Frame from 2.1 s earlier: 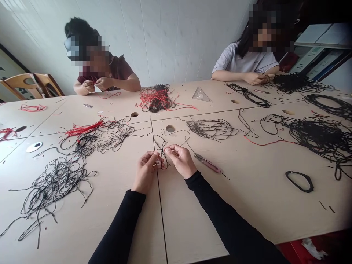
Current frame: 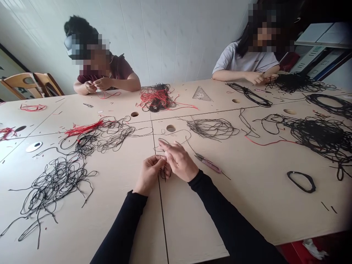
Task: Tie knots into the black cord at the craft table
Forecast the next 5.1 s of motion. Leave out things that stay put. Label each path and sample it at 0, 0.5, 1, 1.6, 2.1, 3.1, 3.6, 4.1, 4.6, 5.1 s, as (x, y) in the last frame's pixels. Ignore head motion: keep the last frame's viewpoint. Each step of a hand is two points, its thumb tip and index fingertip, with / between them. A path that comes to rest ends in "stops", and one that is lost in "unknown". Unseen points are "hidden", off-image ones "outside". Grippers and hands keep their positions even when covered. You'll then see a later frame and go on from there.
left hand: (168, 156)/(168, 165) (165, 154)/(165, 160) (163, 153)/(164, 158) (162, 153)/(160, 158) (169, 157)/(166, 162) (161, 154)/(158, 160) (163, 154)/(162, 155) (161, 152)/(160, 158) stops
right hand: (169, 153)/(156, 142) (165, 154)/(164, 156) (166, 155)/(164, 156) (166, 156)/(167, 159) (165, 153)/(165, 155) (163, 154)/(162, 157) (163, 154)/(161, 158) (163, 155)/(163, 158) (164, 154)/(165, 161) (161, 157)/(161, 158)

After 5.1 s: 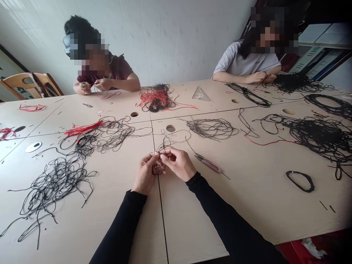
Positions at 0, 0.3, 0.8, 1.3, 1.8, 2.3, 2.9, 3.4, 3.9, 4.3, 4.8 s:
left hand: (160, 153)/(160, 158) (160, 153)/(159, 154) (149, 149)/(147, 152) (160, 153)/(160, 155) (160, 152)/(160, 156) (157, 151)/(156, 154) (160, 151)/(159, 156) (159, 151)/(156, 155) (158, 151)/(155, 156) (160, 152)/(160, 154) (163, 153)/(163, 158)
right hand: (161, 157)/(161, 158) (162, 157)/(162, 160) (164, 158)/(166, 160) (164, 154)/(167, 157) (164, 155)/(165, 157) (164, 151)/(163, 154) (163, 155)/(162, 156) (162, 153)/(162, 156) (161, 154)/(161, 157) (166, 151)/(165, 154) (163, 151)/(164, 154)

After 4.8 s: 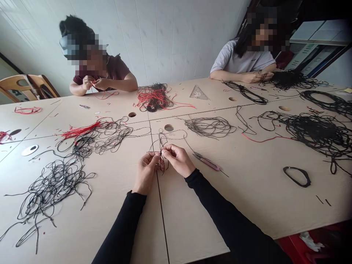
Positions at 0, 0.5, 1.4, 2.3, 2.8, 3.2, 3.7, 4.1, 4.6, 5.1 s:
left hand: (162, 153)/(162, 158) (163, 154)/(163, 158) (163, 155)/(161, 157) (158, 152)/(157, 156) (161, 153)/(159, 155) (161, 154)/(159, 154) (157, 151)/(155, 154) (157, 151)/(156, 153) (160, 152)/(159, 156) (156, 151)/(155, 156)

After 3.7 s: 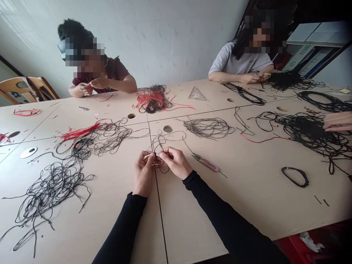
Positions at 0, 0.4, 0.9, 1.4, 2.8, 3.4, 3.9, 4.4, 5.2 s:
left hand: (156, 153)/(153, 155) (156, 153)/(155, 155) (159, 154)/(158, 158) (155, 152)/(154, 158) (158, 154)/(159, 158) (152, 151)/(152, 155) (159, 154)/(158, 161) (161, 155)/(160, 161) (161, 155)/(153, 153)
right hand: (159, 154)/(160, 157) (159, 154)/(160, 157) (159, 155)/(159, 157) (165, 151)/(166, 155) (158, 155)/(159, 155) (168, 145)/(173, 154) (161, 152)/(161, 154) (161, 152)/(161, 157) (159, 156)/(160, 161)

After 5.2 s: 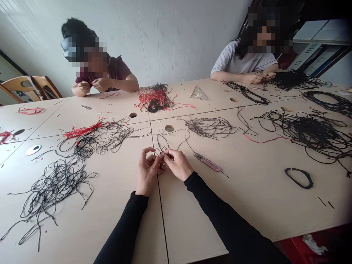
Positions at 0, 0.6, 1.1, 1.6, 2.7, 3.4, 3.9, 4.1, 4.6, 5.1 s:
black knotted cord: (162, 152) (162, 152) (160, 153) (157, 154) (155, 154) (154, 154) (156, 154) (156, 155) (159, 155) (159, 152)
left hand: (163, 154)/(155, 152) (164, 154)/(159, 152) (158, 152)/(157, 154) (155, 150)/(152, 153) (151, 149)/(150, 152) (144, 148)/(143, 152) (152, 150)/(151, 152) (154, 150)/(152, 153) (152, 150)/(152, 154) (160, 154)/(157, 153)
right hand: (161, 155)/(161, 160) (162, 154)/(162, 158) (159, 156)/(157, 158) (160, 155)/(158, 156) (157, 158)/(154, 156) (163, 154)/(162, 154) (157, 156)/(158, 159) (155, 158)/(156, 159) (160, 154)/(161, 157) (161, 154)/(161, 156)

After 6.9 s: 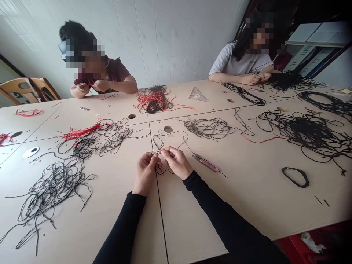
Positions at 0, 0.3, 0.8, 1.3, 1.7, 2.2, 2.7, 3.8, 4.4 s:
left hand: (159, 153)/(158, 156) (162, 154)/(160, 157) (155, 153)/(155, 159) (159, 154)/(157, 157) (155, 152)/(154, 157) (153, 152)/(153, 152) (167, 159)/(165, 163) (159, 153)/(158, 159) (158, 153)/(159, 157)
right hand: (161, 152)/(160, 156) (161, 151)/(162, 156) (161, 154)/(160, 158) (161, 155)/(160, 158) (162, 153)/(162, 157) (169, 148)/(168, 151) (178, 140)/(173, 138) (161, 154)/(162, 156) (161, 151)/(162, 157)

